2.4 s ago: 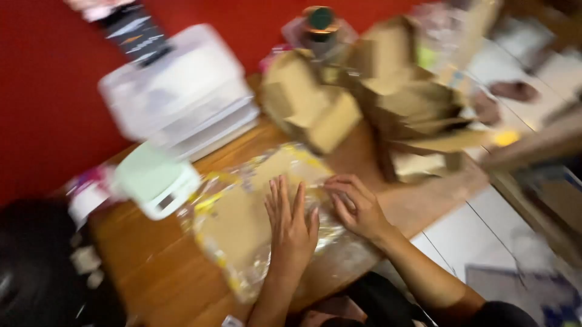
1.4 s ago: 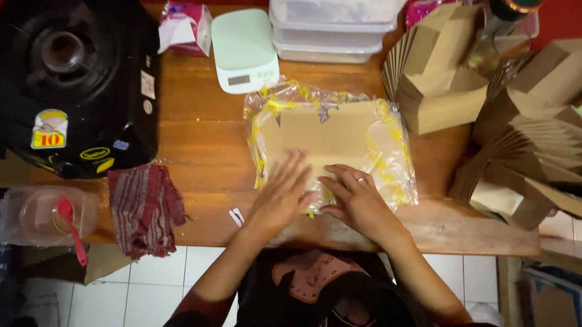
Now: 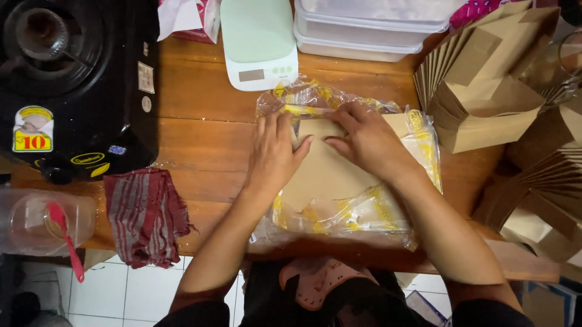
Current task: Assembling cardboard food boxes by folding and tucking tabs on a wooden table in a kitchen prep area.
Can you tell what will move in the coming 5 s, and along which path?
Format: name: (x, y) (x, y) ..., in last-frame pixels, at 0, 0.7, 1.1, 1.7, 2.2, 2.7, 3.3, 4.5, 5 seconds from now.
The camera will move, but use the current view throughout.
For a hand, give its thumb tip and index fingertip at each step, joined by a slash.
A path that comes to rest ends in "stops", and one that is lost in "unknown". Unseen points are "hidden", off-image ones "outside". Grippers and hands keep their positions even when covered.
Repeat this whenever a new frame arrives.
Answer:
flat die-cut kraft cardboard box blank: (350, 165) (351, 168) (349, 153) (393, 163) (359, 155) (356, 156) (359, 155) (356, 155) (355, 159)
left hand: (309, 138)/(290, 115) (299, 147)/(291, 125) (292, 146)/(284, 150) (305, 205)/(299, 209) (274, 211)/(294, 185) (316, 218)/(317, 195) (313, 215)/(318, 198) (322, 216)/(324, 192) (327, 189)/(322, 187)
right hand: (327, 143)/(331, 119) (337, 143)/(334, 130) (344, 121)/(346, 104) (492, 198)/(512, 173) (388, 208)/(389, 205) (388, 214)/(386, 205) (339, 219)/(342, 196) (333, 195)/(343, 150) (326, 129)/(334, 100)

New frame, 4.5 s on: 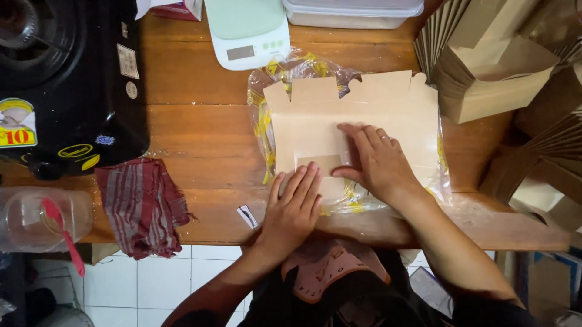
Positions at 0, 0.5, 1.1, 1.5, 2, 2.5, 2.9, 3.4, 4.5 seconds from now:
left hand: (321, 196)/(322, 171) (326, 168)/(320, 167) (326, 166)/(303, 120) (327, 163)/(311, 115) (328, 158)/(308, 108) (285, 115)/(266, 81) (292, 117)/(288, 98) (290, 133)/(290, 109) (302, 179)/(280, 139)
right hand: (332, 175)/(340, 127) (321, 105)/(329, 73) (321, 110)/(326, 90) (314, 129)/(312, 106) (321, 135)/(325, 105) (300, 140)/(298, 106) (300, 147)/(309, 111) (288, 164)/(297, 119) (309, 178)/(308, 118)

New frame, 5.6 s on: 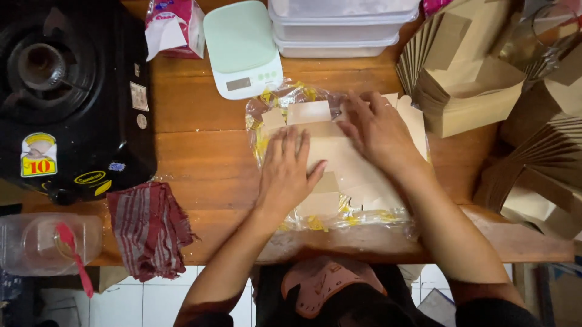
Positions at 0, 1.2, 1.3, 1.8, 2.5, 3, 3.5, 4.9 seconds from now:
right hand: (344, 125)/(349, 97) (354, 144)/(354, 124) (354, 156)/(358, 125) (351, 203)/(349, 189) (341, 189)/(344, 155) (371, 201)/(375, 166) (390, 207)/(381, 189) (386, 144)/(393, 133)

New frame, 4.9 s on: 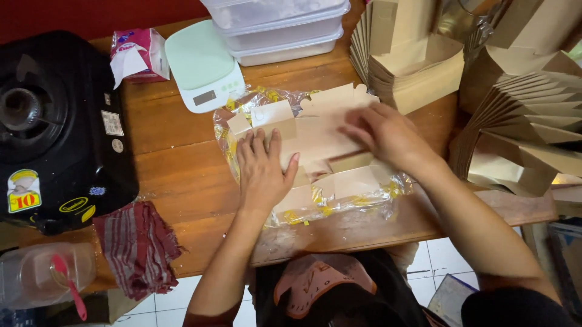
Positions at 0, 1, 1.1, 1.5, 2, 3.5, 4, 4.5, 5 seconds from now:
flat die-cut kraft cardboard box blank: (320, 147) (315, 145) (315, 146) (314, 146) (315, 147) (314, 166) (313, 167) (316, 160) (317, 155)
left hand: (297, 156)/(276, 132) (296, 157)/(276, 133) (296, 157)/(276, 133) (296, 156)/(276, 133) (297, 156)/(276, 132) (289, 170)/(274, 141) (291, 169)/(276, 140) (294, 162)/(269, 136) (296, 163)/(269, 136)
right hand: (344, 130)/(351, 119) (334, 112)/(336, 98) (334, 108)/(337, 99) (337, 120)/(336, 114) (317, 144)/(318, 120) (369, 142)/(370, 120) (371, 150)/(370, 149) (389, 162)/(399, 142) (375, 203)/(379, 188)

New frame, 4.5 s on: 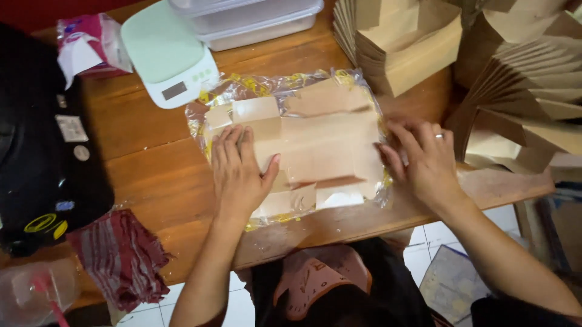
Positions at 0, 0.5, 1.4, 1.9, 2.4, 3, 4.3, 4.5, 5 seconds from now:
flat die-cut kraft cardboard box blank: (302, 153) (303, 148) (300, 147) (298, 149) (299, 148) (299, 149) (304, 145) (305, 145) (306, 135)
left hand: (278, 157)/(248, 130) (281, 157)/(249, 130) (281, 157)/(250, 130) (280, 157)/(250, 130) (279, 157)/(250, 130) (276, 157)/(248, 130) (277, 201)/(286, 189) (288, 204)/(287, 188) (317, 203)/(319, 179)
right hand: (381, 149)/(390, 127) (368, 195)/(371, 179) (364, 183)/(367, 183) (364, 178)/(365, 174) (363, 173)/(380, 152) (395, 143)/(408, 132) (347, 204)/(337, 182) (349, 205)/(344, 187) (322, 170)/(321, 141)

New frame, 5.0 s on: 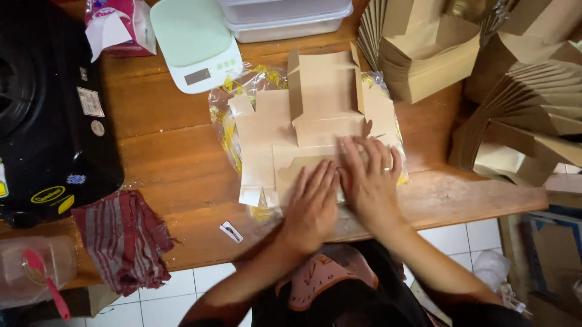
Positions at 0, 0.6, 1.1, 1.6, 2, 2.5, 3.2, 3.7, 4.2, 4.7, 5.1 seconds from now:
flat die-cut kraft cardboard box blank: (329, 132) (331, 137) (339, 154) (337, 137) (343, 130) (339, 126) (344, 159) (342, 168) (343, 131) (333, 111) (335, 113)
left hand: (333, 199)/(339, 175) (262, 189)/(274, 166) (283, 176)/(294, 175) (304, 178)/(296, 175) (316, 160)/(288, 134) (342, 175)/(337, 147) (283, 183)/(280, 153) (298, 182)/(303, 165) (304, 171)/(303, 167) (312, 152)/(307, 131) (327, 181)/(320, 154)
right hand: (340, 168)/(345, 139) (379, 196)/(380, 191) (394, 225)/(366, 176) (374, 168)/(372, 169) (369, 157)/(382, 139) (338, 156)/(368, 114) (393, 189)/(398, 186) (400, 175)/(378, 160) (372, 157)/(378, 154) (356, 142)/(373, 110) (350, 173)/(357, 145)

